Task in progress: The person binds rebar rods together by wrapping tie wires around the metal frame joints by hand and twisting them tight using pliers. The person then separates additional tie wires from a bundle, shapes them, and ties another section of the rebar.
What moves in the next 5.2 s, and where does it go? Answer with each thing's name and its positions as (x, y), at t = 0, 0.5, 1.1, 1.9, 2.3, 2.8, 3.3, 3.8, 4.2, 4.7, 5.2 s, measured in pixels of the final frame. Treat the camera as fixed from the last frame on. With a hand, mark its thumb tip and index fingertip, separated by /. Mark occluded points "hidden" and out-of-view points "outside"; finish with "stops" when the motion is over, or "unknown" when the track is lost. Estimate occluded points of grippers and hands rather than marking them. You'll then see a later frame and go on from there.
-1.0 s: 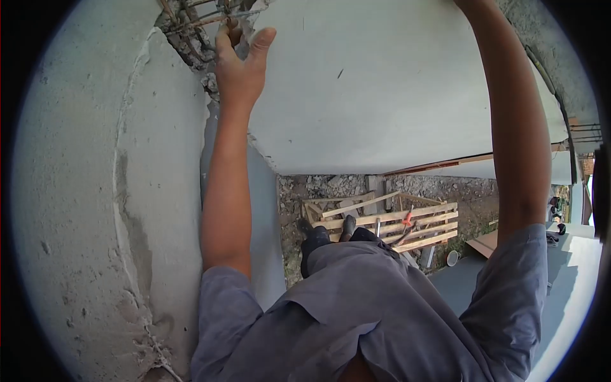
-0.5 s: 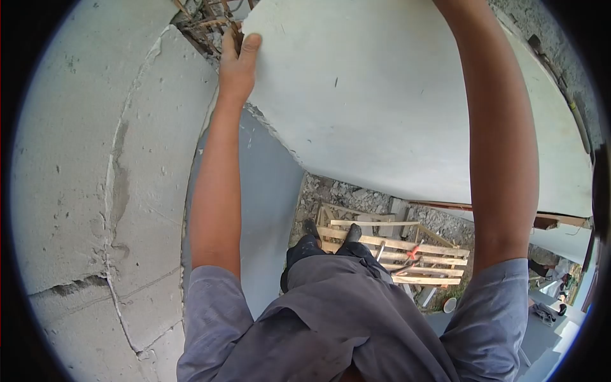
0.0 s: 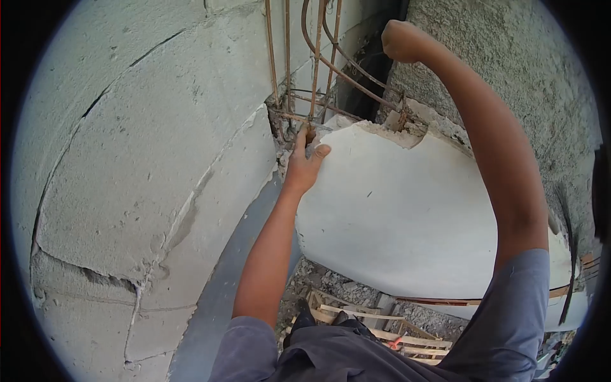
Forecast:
left hand: (330, 147)/(305, 127) (329, 147)/(305, 127) (301, 97)/(301, 94) (333, 113)/(314, 108) (335, 110)/(311, 105) (331, 108)/(310, 111) (334, 110)/(313, 111) (336, 110)/(310, 110) (336, 110)/(311, 111) (333, 109)/(313, 109) (320, 113)/(311, 105)
right hand: (391, 51)/(392, 50) (360, 83)/(361, 86) (349, 92)/(343, 99) (347, 96)/(341, 100) (341, 107)/(346, 106) (336, 105)/(345, 105) (341, 99)/(345, 97) (340, 100)/(336, 97) (338, 98)/(337, 99) (338, 106)/(342, 104) (340, 103)/(340, 105)

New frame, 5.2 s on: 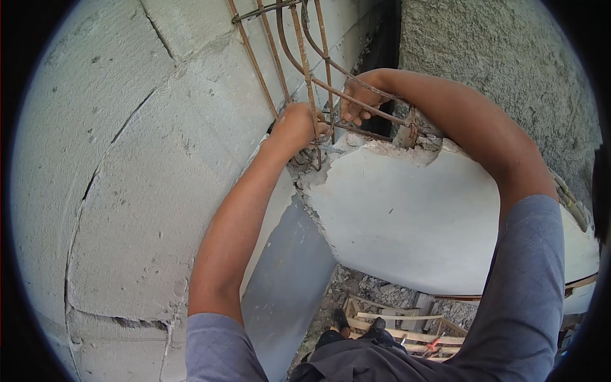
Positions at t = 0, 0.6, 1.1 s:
left hand: (327, 134)/(317, 126) (337, 131)/(330, 123) (340, 132)/(330, 124)

